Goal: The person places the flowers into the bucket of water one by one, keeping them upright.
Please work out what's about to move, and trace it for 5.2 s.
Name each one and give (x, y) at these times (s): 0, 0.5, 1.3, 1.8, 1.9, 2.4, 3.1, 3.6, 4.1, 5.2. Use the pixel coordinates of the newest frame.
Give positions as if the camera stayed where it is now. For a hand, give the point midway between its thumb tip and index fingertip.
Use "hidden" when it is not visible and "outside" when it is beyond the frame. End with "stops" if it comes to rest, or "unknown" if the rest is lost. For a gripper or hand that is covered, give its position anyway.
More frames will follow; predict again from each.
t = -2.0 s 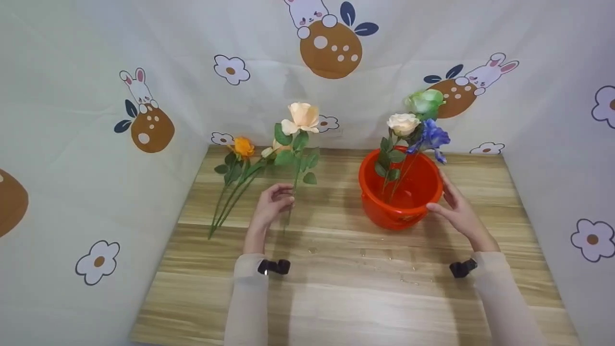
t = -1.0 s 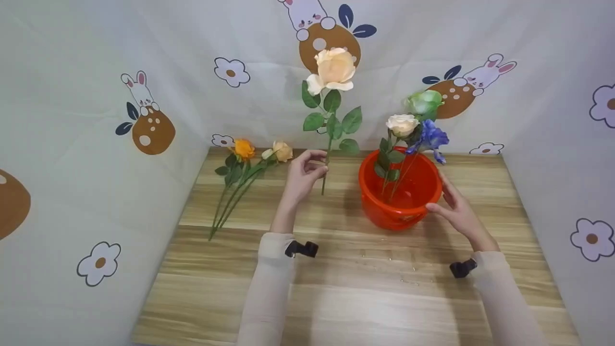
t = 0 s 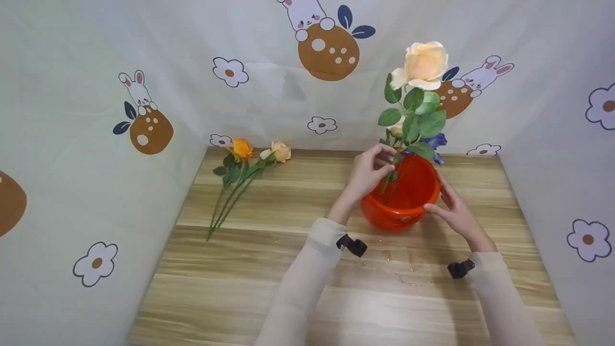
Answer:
large peach rose: (411, 117) (434, 139) (431, 160) (432, 170) (431, 170) (428, 175) stops
left hand: (391, 163) (410, 180) (401, 195) (398, 196) (399, 194) (402, 184) (352, 161) (303, 161) (265, 177) (241, 203)

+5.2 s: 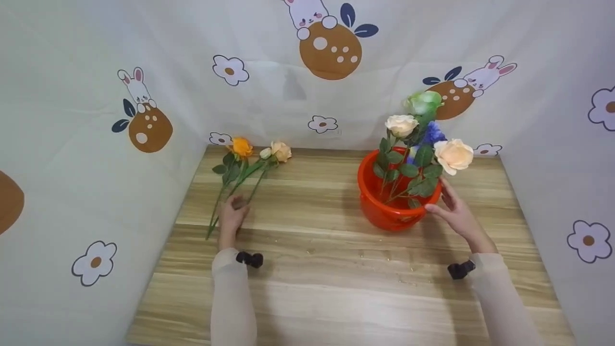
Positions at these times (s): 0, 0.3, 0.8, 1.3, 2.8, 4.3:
small peach rose: (259, 181) (269, 183) (273, 185) (272, 185) (289, 145) (356, 99)
left hand: (240, 202) (255, 205) (269, 208) (271, 210) (290, 183) (352, 147)

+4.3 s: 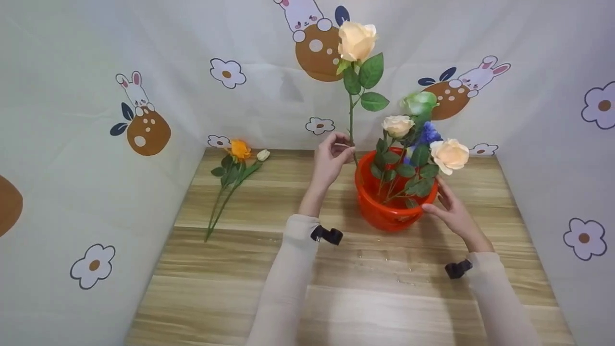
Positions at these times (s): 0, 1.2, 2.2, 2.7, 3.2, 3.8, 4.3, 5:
small peach rose: (352, 100) (363, 140) (366, 149) stops
left hand: (349, 148) (361, 158) (361, 164) (357, 163) (339, 164) (312, 167) (273, 171) (232, 191)

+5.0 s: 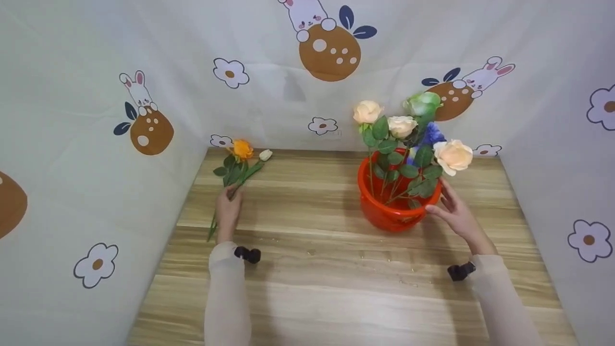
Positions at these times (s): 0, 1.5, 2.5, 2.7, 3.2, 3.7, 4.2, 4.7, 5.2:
white tulip: (236, 188) (271, 192) (288, 169) (293, 160) (311, 137) (339, 119) (357, 129) (355, 136) (361, 137)
left hand: (235, 191) (268, 209) (287, 191) (294, 188) (314, 171) (344, 154) (358, 158) (361, 156) (364, 155)

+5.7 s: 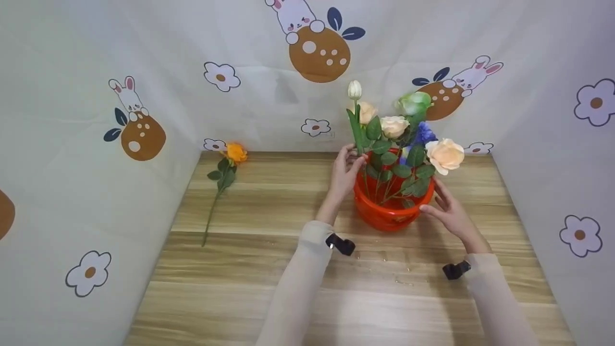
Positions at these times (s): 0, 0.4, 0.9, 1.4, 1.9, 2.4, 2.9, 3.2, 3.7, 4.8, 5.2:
orange rose: (220, 189) (220, 189) (220, 189) (220, 189) (220, 189) (220, 189) (220, 189) (220, 189) (220, 189) (235, 191) (242, 192)
left hand: (358, 154) (352, 158) (353, 156) (354, 161) (339, 159) (309, 164) (268, 176) (241, 182) (208, 199) (233, 211) (243, 210)

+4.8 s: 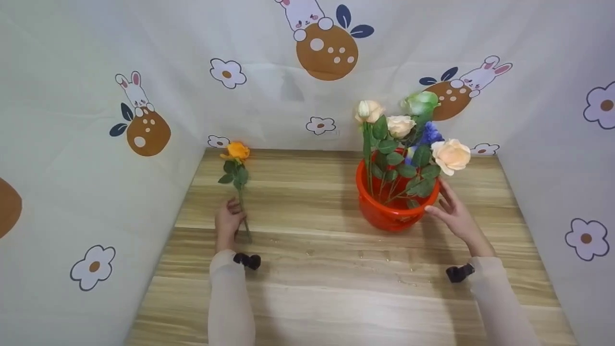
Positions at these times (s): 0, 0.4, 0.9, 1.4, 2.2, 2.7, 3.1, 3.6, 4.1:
orange rose: (239, 188) (246, 189) (249, 175) (255, 152) (307, 113) (363, 102) (390, 122) (431, 155) hidden
left hand: (236, 208) (246, 207) (250, 196) (258, 181) (311, 156) (366, 148) (390, 165) (402, 192) unknown

